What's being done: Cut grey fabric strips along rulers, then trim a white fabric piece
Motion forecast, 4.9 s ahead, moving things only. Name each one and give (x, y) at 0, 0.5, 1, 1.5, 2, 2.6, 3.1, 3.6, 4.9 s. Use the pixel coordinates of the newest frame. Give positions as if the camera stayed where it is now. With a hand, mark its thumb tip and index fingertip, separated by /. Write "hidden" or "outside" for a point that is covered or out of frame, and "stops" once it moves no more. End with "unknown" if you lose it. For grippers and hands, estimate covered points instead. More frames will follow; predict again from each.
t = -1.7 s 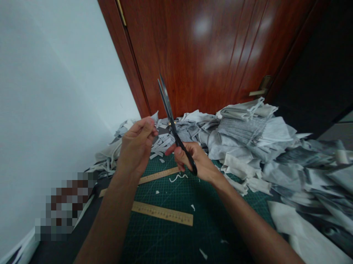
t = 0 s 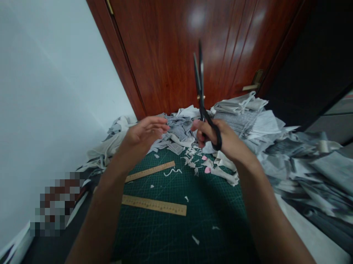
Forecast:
large black tailor's scissors: (201, 98) (188, 124) (182, 128) (183, 131) (184, 128) (189, 132) (187, 131) hidden (185, 139)
bunch of short grey fabric strips: (160, 144) (160, 144) (160, 144) (160, 144) (160, 144) (173, 131) hidden hidden hidden
left hand: (165, 131)/(169, 123) (197, 173)/(193, 172) (195, 170)/(193, 174) (174, 148)/(176, 152) (162, 146)/(149, 137) (169, 137)/(166, 134) unknown
right hand: (190, 121)/(194, 137) (194, 140)/(199, 138) (190, 145)/(194, 144) (190, 146)/(195, 148) (187, 143)/(190, 143) stops

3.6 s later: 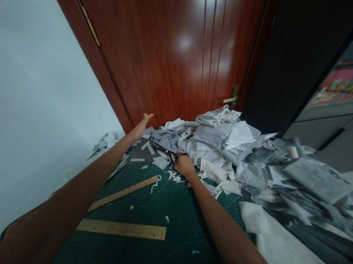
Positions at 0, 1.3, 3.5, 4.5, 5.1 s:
large black tailor's scissors: hidden (171, 153) (177, 155) (212, 167) (197, 188)
long white fabric piece: hidden hidden (156, 162) (160, 186) (164, 183)
left hand: (146, 114)/(153, 115) (151, 180)/(153, 181) (132, 199)/(136, 196) (140, 244)/(151, 235) (144, 212)/(142, 206)

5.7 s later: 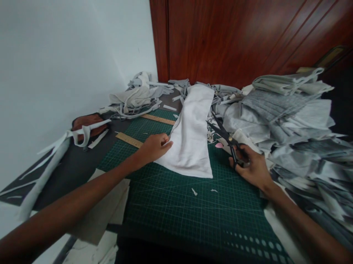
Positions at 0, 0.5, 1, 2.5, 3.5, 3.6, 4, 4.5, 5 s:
large black tailor's scissors: (230, 139) (206, 144) (204, 150) (202, 154) stops
left hand: (171, 143)/(166, 147) (174, 142)/(164, 151) (172, 145)/(163, 154) (171, 147)/(161, 154) (171, 146)/(160, 153) (170, 146)/(160, 153) (171, 147)/(163, 155) (174, 152)/(168, 158) (172, 150)/(169, 156)
right hand: (231, 159)/(234, 152) (216, 163)/(214, 153) (216, 162)/(215, 156) (215, 165)/(214, 163) (216, 164)/(216, 165) stops

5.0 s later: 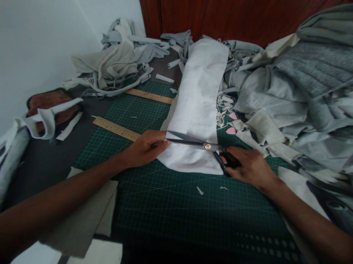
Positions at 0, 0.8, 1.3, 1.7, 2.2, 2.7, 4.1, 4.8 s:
left hand: (169, 142)/(165, 151) (169, 143)/(168, 151) (169, 143)/(164, 152) (170, 143)/(165, 151) (170, 144)/(157, 153) (174, 147)/(165, 155) (174, 148)/(166, 156) (173, 149)/(160, 157)

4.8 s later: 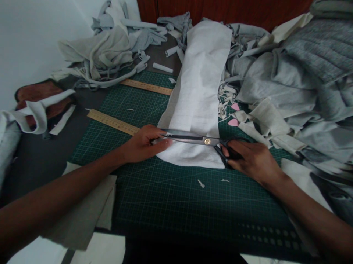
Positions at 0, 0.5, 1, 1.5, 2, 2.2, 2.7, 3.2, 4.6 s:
left hand: (172, 142)/(159, 150) (172, 143)/(162, 151) (172, 142)/(159, 150) (172, 143)/(160, 150) (170, 141)/(157, 151) (171, 141)/(155, 150) (172, 142)/(160, 149) (172, 141)/(168, 146) (169, 141)/(162, 148)

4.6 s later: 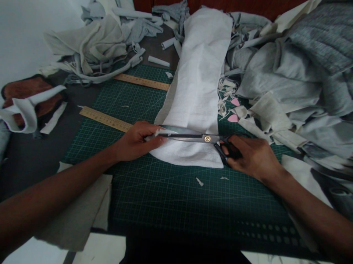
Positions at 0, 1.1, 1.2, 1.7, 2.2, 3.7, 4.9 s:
large black tailor's scissors: (207, 138) (208, 138) (208, 138) (207, 138) (207, 138) (206, 139) (270, 96)
right hand: (228, 148)/(229, 151) (231, 150)/(230, 153) (230, 151)/(229, 153) (230, 150)/(229, 153) (226, 149)/(228, 151) (230, 152)/(227, 155) (246, 131)/(243, 126)

